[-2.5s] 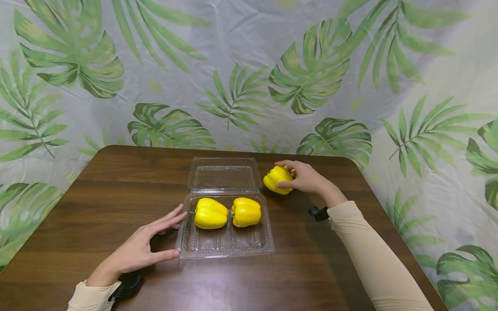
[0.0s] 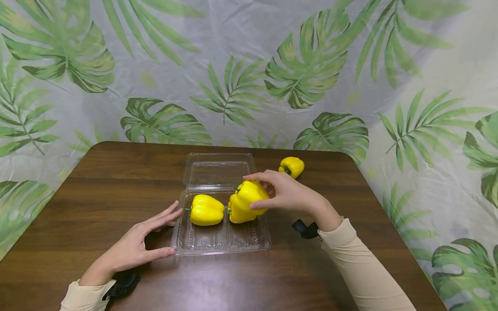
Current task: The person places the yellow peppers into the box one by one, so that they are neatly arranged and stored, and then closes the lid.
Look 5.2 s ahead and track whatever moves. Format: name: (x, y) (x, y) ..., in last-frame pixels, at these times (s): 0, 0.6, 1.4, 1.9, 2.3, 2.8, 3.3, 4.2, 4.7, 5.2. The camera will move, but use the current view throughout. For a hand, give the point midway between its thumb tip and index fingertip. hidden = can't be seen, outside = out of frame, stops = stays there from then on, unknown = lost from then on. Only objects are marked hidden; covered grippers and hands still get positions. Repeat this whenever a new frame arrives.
yellow bell pepper: (253, 197) (244, 202) (233, 212) (227, 218) (224, 222) (221, 226) (220, 229) (218, 230) (216, 232) (214, 234)
right hand: (251, 193) (243, 199) (231, 208) (225, 214) (222, 218) (220, 222) (216, 225) (217, 225) (215, 227) (211, 231)

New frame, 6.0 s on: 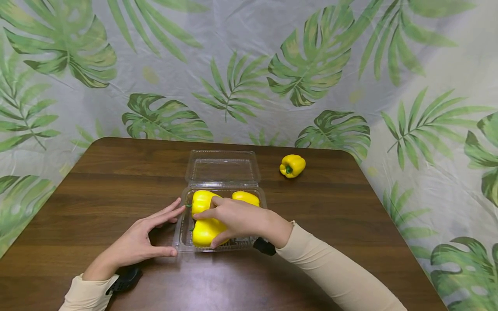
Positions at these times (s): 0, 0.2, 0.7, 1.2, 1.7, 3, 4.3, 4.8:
right hand: (207, 231) (209, 229) (217, 227) (214, 227) (213, 226) (212, 226) (246, 188) (269, 172)

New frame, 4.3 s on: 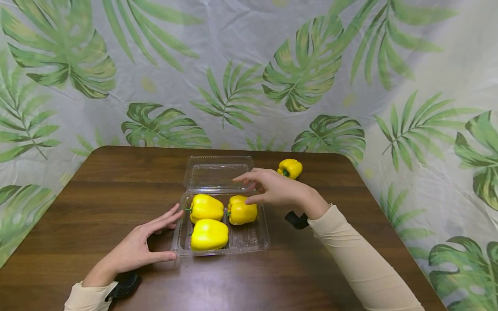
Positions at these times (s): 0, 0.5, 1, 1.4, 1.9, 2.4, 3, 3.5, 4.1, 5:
yellow bell pepper: (290, 168) (290, 168) (288, 170) (289, 170) (289, 172) (290, 174) (291, 181) (291, 181) (291, 185) (291, 191)
right hand: (243, 192) (266, 176) (280, 168) (285, 168) (288, 171) (290, 172) (291, 176) (290, 176) (291, 180) (291, 189)

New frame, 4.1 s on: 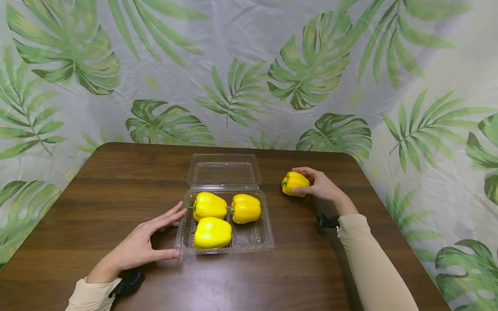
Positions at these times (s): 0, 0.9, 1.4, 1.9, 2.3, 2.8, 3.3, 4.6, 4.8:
yellow bell pepper: (296, 184) (296, 190) (294, 194) (288, 198) (284, 201) (279, 207) (272, 209) (252, 223) (250, 224)
right hand: (295, 179) (295, 188) (293, 190) (286, 195) (282, 199) (277, 204) (269, 207) (249, 221) (247, 223)

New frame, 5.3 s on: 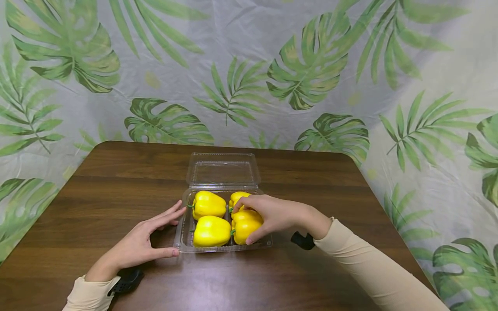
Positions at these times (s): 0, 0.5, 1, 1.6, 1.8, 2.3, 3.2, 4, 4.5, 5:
left hand: (188, 228) (187, 228) (187, 228) (187, 228) (187, 228) (187, 228) (187, 227) (191, 225) (191, 213) (193, 186)
right hand: (244, 227) (244, 227) (244, 225) (245, 226) (245, 226) (244, 229) (244, 226) (263, 199) (272, 186) (268, 184)

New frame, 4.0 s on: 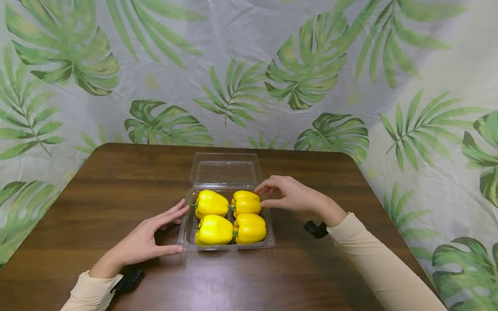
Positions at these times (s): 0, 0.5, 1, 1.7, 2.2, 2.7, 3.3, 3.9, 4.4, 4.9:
clear plastic clamshell box: (227, 204) (228, 203) (228, 203) (228, 202) (227, 194) (228, 194) (228, 199) (228, 207) (230, 208) (231, 202)
left hand: (191, 226) (191, 214) (193, 187) (198, 183) (197, 174) (197, 167) (191, 168) (182, 181) (188, 189) (193, 195)
right hand: (262, 200) (271, 186) (267, 185) (265, 182) (266, 175) (267, 168) (270, 167) (278, 182) (279, 189) (278, 196)

